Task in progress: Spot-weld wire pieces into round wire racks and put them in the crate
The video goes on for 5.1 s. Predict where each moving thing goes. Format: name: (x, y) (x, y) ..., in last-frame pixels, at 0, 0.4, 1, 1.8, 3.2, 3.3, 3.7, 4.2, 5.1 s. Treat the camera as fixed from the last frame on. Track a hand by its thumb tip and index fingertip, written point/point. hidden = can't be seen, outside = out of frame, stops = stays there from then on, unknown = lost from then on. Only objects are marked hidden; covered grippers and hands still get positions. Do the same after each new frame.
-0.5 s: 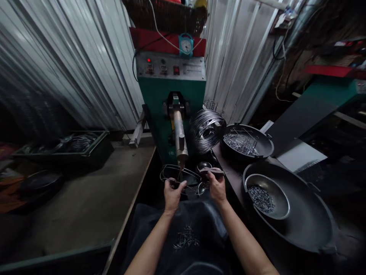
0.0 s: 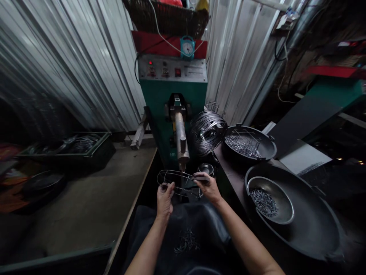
dark-handled pliers: (200, 179) (193, 172) (217, 179) (194, 171) (193, 172) (194, 173) (191, 170) (213, 171) (210, 183)
left hand: (173, 183)/(168, 186) (171, 179)/(168, 183) (188, 188)/(178, 184) (175, 179)/(174, 181) (171, 180)/(172, 182) (171, 181)/(172, 181) (171, 180)/(172, 184) (173, 186)/(172, 187) (186, 192)/(178, 184)
right hand: (195, 181)/(195, 177) (188, 174)/(189, 172) (212, 179)/(212, 176) (190, 173)/(190, 171) (190, 173)/(191, 171) (191, 174)/(191, 172) (189, 172)/(190, 170) (205, 171)/(206, 170) (205, 185)/(204, 182)

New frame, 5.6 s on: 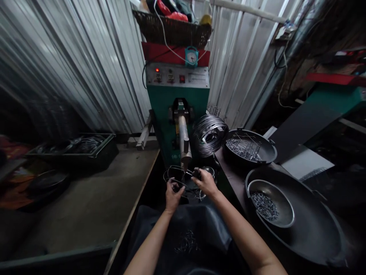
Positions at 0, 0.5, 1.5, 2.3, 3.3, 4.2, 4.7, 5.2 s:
round wire rack: (182, 181) (184, 181) (186, 186) (185, 185) (185, 185) (173, 184) (165, 186) (133, 204)
dark-handled pliers: (196, 175) (191, 175) (220, 188) hidden hidden outside stops
left hand: (184, 187)/(174, 178) (182, 185)/(175, 175) (181, 187)/(173, 172) (166, 210)/(161, 197) (183, 204)/(197, 207) (175, 197)/(180, 198) (166, 202)/(169, 204) (125, 240)/(123, 239)
right hand: (193, 178)/(193, 176) (190, 180)/(191, 177) (212, 192)/(211, 191) (302, 271)/(299, 267) (194, 247)/(192, 248) (199, 250)/(196, 248) (202, 261)/(198, 259) (199, 258)/(199, 261)

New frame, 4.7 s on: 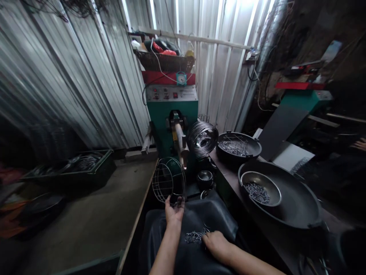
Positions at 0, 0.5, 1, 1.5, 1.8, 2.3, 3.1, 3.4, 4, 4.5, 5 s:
round wire rack: (169, 182) (143, 198) (157, 199) (157, 199) (156, 198) (180, 190) (177, 181) (178, 185) (178, 178) (175, 175) (177, 169)
small bent wire pieces: hidden hidden hidden hidden hidden (210, 228) (215, 220) (203, 235) (211, 216) (219, 203) (219, 202)
left hand: (171, 197)/(173, 198) (139, 230)/(137, 229) (147, 227)/(147, 226) (147, 227)/(146, 225) (146, 227)/(143, 224) (165, 201)/(157, 189) (168, 193)/(157, 188) (165, 191)/(157, 190) (165, 178)/(160, 185) (166, 177)/(158, 182) (166, 173)/(161, 177)
right hand: (208, 242)/(205, 242) (205, 239)/(205, 243) (202, 233)/(202, 229) (201, 235)/(198, 236) (205, 230)/(203, 230) (214, 230)/(211, 234) (218, 221)/(215, 222) (210, 241)/(206, 245) (212, 218)/(208, 218) (218, 206)/(216, 206) (216, 204)/(218, 203)

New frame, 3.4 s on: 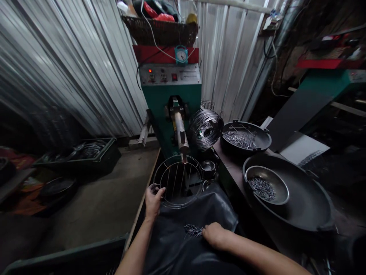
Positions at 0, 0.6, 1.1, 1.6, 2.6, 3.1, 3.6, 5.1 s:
round wire rack: (178, 181) (178, 174) (174, 170) (176, 165) stops
small bent wire pieces: (203, 230) (212, 214) (220, 199) (221, 199) hidden hidden hidden hidden
left hand: (163, 187)/(156, 185) (163, 174)/(159, 181) (164, 172)/(156, 178) (164, 168)/(159, 173) (160, 165)/(153, 171) stops
right hand: (209, 238)/(206, 240) (212, 216)/(209, 216) (220, 203)/(218, 203) (218, 201)/(220, 200) (190, 173)/(188, 174) (190, 173)/(189, 174) (189, 170)/(188, 171) (214, 196)/(215, 195)

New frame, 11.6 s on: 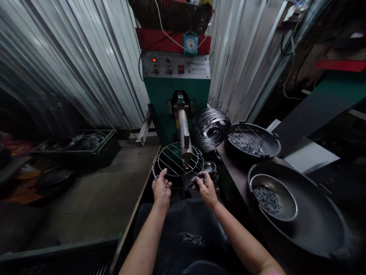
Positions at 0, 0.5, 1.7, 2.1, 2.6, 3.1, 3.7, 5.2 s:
left hand: (168, 169)/(161, 176) (164, 168)/(158, 176) (166, 167)/(161, 176) (165, 165)/(160, 173) (167, 169)/(162, 179) (167, 168)/(162, 176) (164, 167)/(161, 176) (163, 164)/(159, 166)
right hand: (197, 178)/(198, 177) (188, 177)/(188, 177) (189, 173)/(187, 175) (189, 173)/(188, 173) (189, 173)/(188, 173) (189, 174)/(187, 174) (199, 171)/(196, 170) (213, 209)/(209, 208)

